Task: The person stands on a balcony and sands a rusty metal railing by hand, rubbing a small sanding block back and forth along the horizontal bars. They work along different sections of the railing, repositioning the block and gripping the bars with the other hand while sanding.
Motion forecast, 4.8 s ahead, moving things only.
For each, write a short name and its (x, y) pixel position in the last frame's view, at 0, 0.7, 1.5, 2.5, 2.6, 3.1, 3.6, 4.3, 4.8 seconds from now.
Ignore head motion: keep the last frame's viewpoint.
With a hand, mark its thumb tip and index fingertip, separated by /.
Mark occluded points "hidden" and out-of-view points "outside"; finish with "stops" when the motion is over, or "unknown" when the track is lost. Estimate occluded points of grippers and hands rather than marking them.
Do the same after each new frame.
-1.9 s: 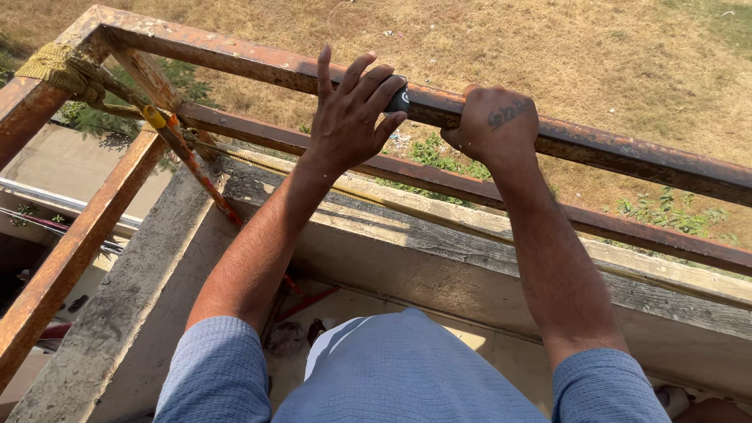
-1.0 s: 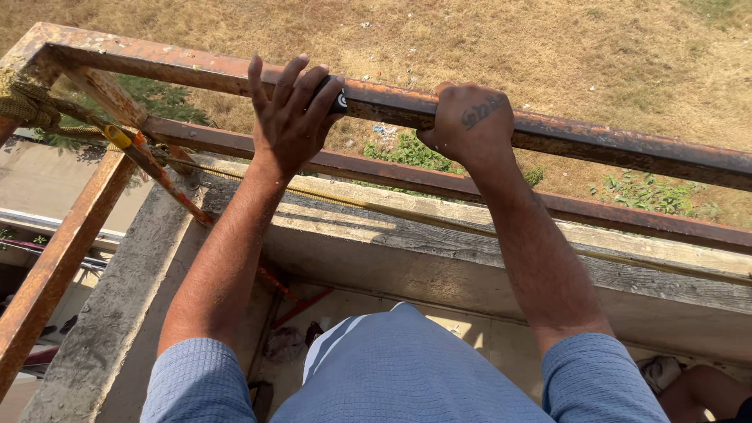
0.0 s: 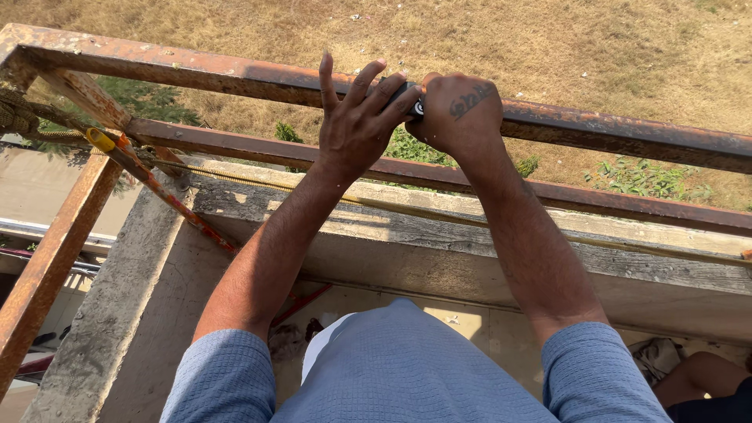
black folded sandpaper block: (405, 101) (300, 80) (322, 88) (534, 121) (547, 125) (521, 119) (299, 84) (336, 88) (475, 108)
left hand: (406, 105)/(416, 91) (318, 99)/(315, 78) (341, 109)/(339, 85) (532, 136)/(550, 114) (543, 143)/(559, 111) (525, 130)/(542, 112) (315, 98)/(315, 75) (346, 111)/(354, 80) (477, 129)/(490, 97)
right hand: (407, 122)/(437, 106) (412, 126)/(445, 104) (411, 129)/(442, 106) (530, 160)/(570, 128) (534, 159)/(569, 132) (545, 149)/(578, 129) (537, 135)/(581, 134) (492, 150)/(529, 131) (489, 142)/(522, 127)

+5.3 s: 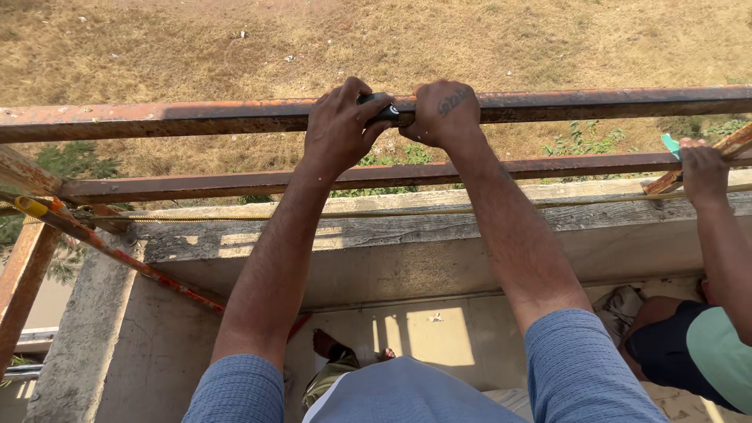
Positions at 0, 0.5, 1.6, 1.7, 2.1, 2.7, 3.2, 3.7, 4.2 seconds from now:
black folded sandpaper block: (380, 108) (378, 109) (377, 110) (379, 118) (359, 184) (350, 177) (224, 188) (314, 182) (431, 175)
left hand: (390, 129)/(388, 104) (389, 131)/(387, 102) (378, 128)/(385, 99) (380, 135)/(390, 106) (360, 194)/(373, 170) (359, 185)/(357, 163) (230, 194)/(221, 172) (323, 192)/(315, 171) (438, 186)/(436, 168)

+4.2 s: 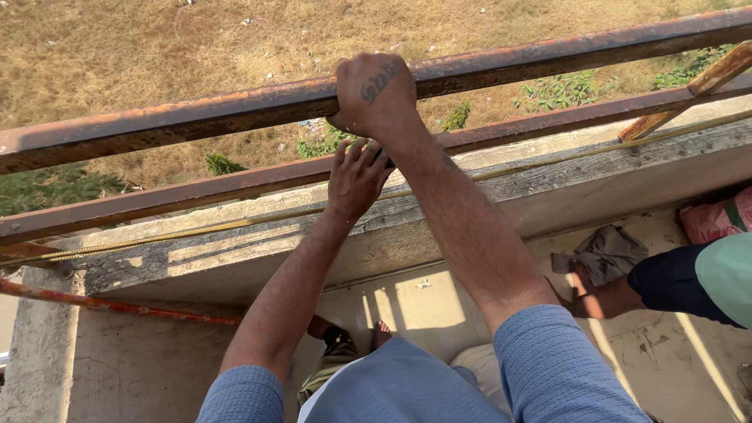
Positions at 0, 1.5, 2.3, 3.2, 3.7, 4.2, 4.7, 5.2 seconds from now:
black folded sandpaper block: (383, 159) hidden (280, 179) (205, 198) (307, 175) (356, 165) stops
left hand: (393, 169)/(388, 150) (412, 161)/(411, 147) (288, 192)/(279, 174) (211, 211)/(202, 197) (310, 191)/(304, 166) (358, 180)/(355, 158) stops
right hand: (332, 118)/(362, 92) (343, 119)/(366, 86) (340, 119)/(369, 92) (421, 108)/(451, 74) (410, 96)/(448, 77) stops

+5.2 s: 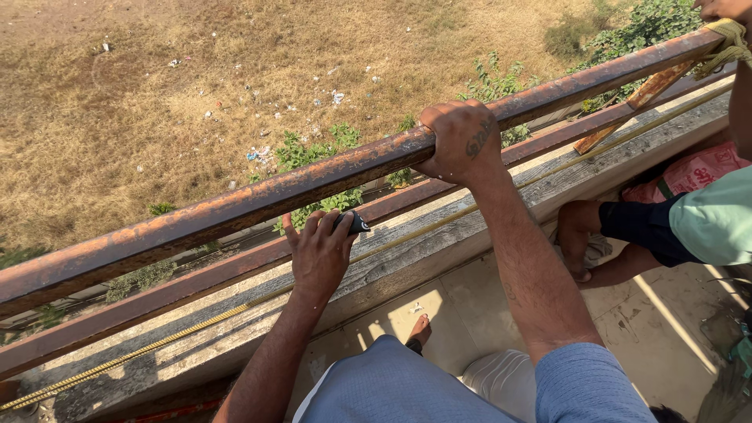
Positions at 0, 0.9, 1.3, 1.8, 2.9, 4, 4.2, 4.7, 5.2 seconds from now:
black folded sandpaper block: (350, 223) (338, 228) (218, 280) (17, 309) (370, 152) (277, 182) (209, 209) (189, 216) (297, 180)
left hand: (356, 239)/(349, 216) (342, 244)/(339, 222) (221, 289)/(212, 275) (39, 321)/(14, 305) (373, 170)/(361, 145) (284, 206)/(271, 178) (214, 236)/(201, 206) (197, 238)/(180, 215) (305, 203)/(294, 170)

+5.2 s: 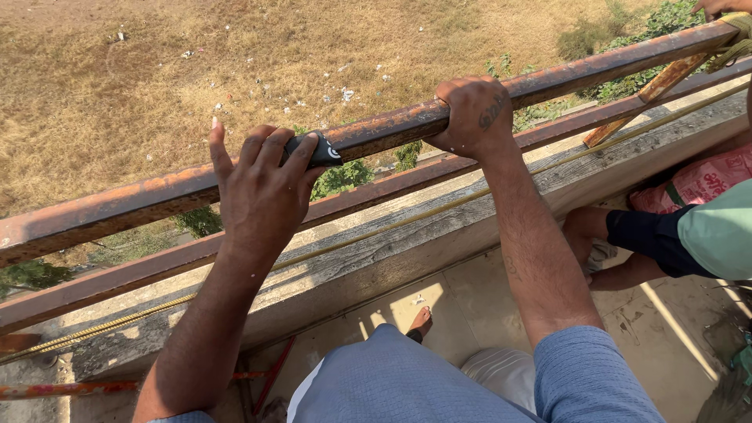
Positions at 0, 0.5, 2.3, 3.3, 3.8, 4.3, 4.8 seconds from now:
black folded sandpaper block: (315, 150) (420, 120) (69, 231) (423, 118) (385, 127) (323, 145) (305, 146)
left hand: (322, 173)/(313, 140) (418, 140)/(411, 109) (97, 257)/(75, 234) (412, 133)/(408, 111) (383, 146)/(373, 124) (328, 162)/(321, 125) (329, 165)/(297, 114)
right hand: (411, 130)/(444, 111) (416, 124)/(444, 108) (409, 128)/(445, 115) (418, 127)/(442, 108) (401, 149)/(420, 103) (376, 164)/(400, 84) (323, 156)/(308, 127)

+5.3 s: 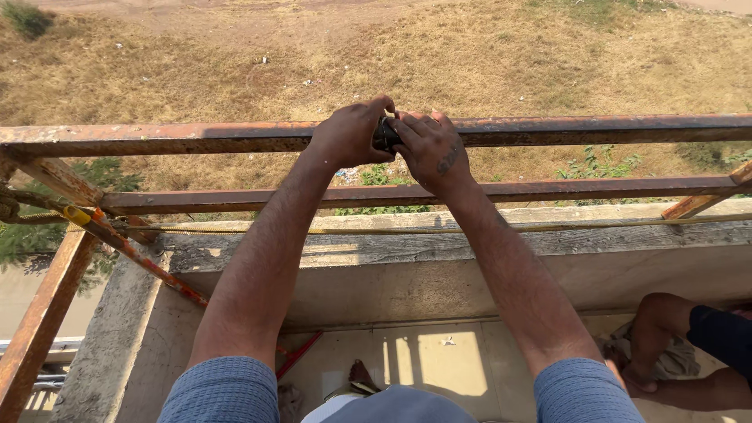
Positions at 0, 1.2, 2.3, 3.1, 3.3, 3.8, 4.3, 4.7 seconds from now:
black folded sandpaper block: (387, 134) (407, 136) (402, 143) (501, 136) (509, 135) (440, 139) (400, 144) (514, 142)
left hand: (391, 161)/(389, 112) (378, 159)/(370, 131) (369, 155)/(363, 139) stops
right hand: (394, 148)/(394, 120) (407, 151)/(410, 123) (394, 162)/(400, 127) (484, 148)/(497, 121) (492, 146)/(506, 121) (428, 154)/(437, 124) (397, 153)/(400, 126) (500, 148)/(512, 126)

